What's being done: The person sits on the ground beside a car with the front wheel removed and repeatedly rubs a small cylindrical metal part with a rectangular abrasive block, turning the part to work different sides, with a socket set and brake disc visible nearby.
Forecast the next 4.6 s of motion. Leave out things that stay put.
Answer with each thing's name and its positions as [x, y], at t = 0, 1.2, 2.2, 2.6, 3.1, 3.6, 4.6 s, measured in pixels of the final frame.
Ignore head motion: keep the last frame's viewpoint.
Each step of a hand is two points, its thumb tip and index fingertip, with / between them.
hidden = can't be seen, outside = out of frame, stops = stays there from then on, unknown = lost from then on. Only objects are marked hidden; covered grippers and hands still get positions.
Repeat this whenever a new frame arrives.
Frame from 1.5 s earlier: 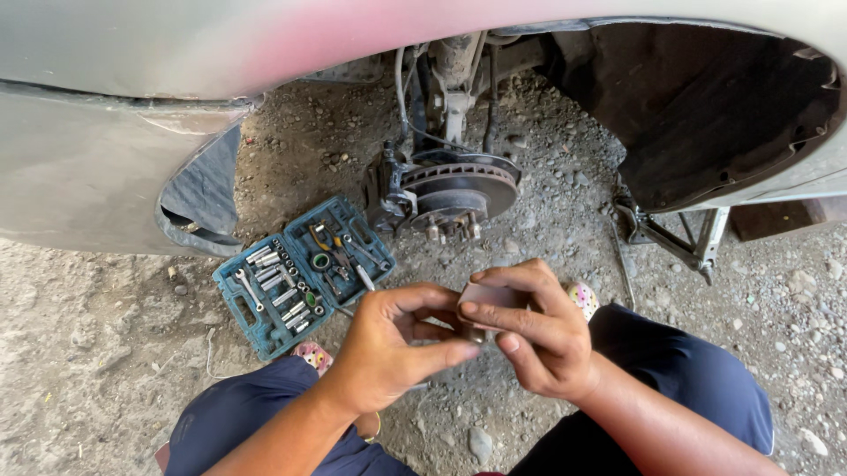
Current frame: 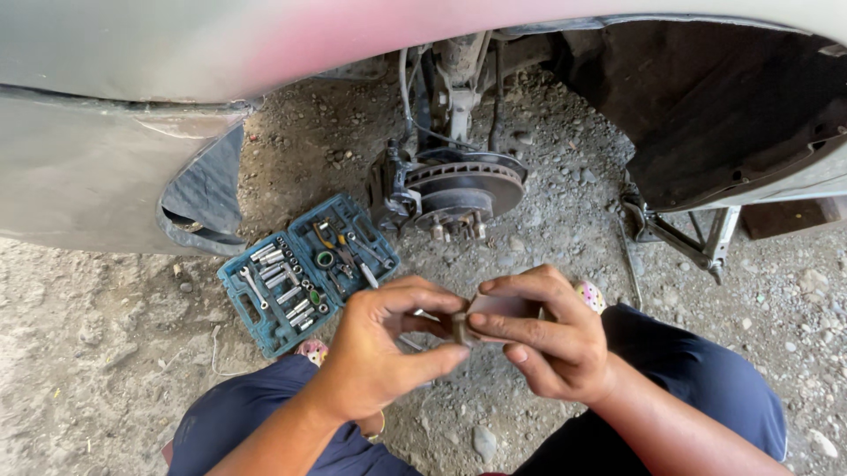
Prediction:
silver metal lug nut: [461, 328] [482, 337] [481, 343] [473, 334] [461, 321] [478, 344] [474, 342]
folded brown sandpaper pad: [498, 313] [492, 311] [490, 311] [488, 307] [511, 288] [496, 316] [495, 309]
right hand: [503, 352]/[478, 318] [510, 345]/[483, 313] [502, 342]/[478, 310] [499, 338]/[477, 309] [543, 327]/[516, 291] [513, 351]/[484, 315] [509, 345]/[482, 311]

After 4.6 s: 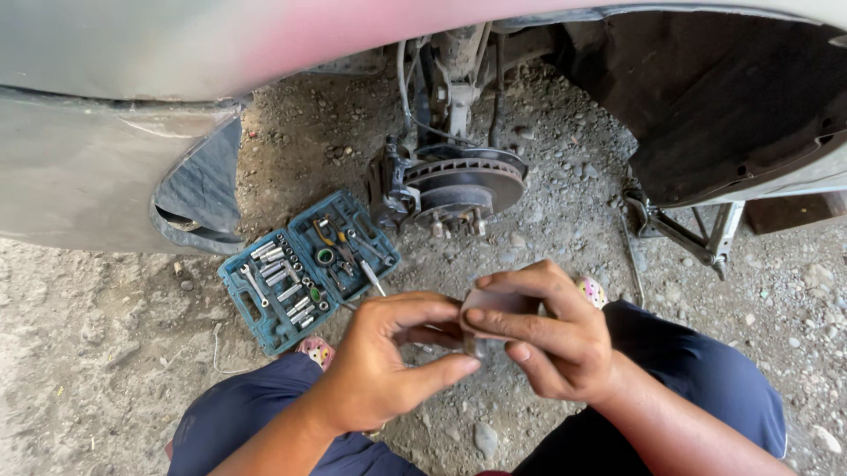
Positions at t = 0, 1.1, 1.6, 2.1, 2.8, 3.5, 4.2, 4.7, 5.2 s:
silver metal lug nut: [472, 342] [463, 340] [468, 344] [458, 325] [452, 317] [458, 334] [458, 335] [458, 337] [452, 323]
folded brown sandpaper pad: [494, 309] [496, 319] [493, 314] [496, 308] [499, 302] [496, 314] [482, 332] [491, 319] [509, 287]
left hand: [470, 365]/[473, 328] [462, 364]/[469, 318] [465, 366]/[473, 325] [460, 351]/[468, 313] [456, 345]/[465, 294] [464, 361]/[463, 322] [462, 362]/[461, 324] [462, 354]/[459, 318] [458, 344]/[455, 309]
right hand: [508, 346]/[481, 311] [508, 365]/[478, 323] [513, 349]/[480, 316] [506, 347]/[477, 311] [502, 333]/[477, 305] [503, 354]/[474, 317] [490, 364]/[464, 332] [504, 351]/[472, 320] [507, 318]/[485, 293]

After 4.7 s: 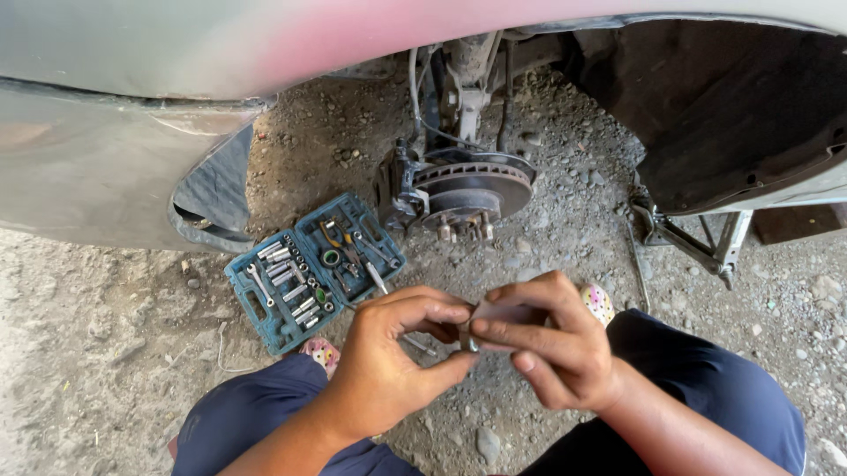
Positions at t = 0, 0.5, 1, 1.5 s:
folded brown sandpaper pad: [502, 321] [519, 290] [513, 321] [508, 325]
left hand: [472, 356]/[470, 320] [468, 346]/[466, 311] [474, 356]/[483, 312] [479, 367]/[489, 328]
right hand: [514, 354]/[483, 322] [517, 321]/[495, 296] [531, 365]/[496, 324] [528, 361]/[493, 329]

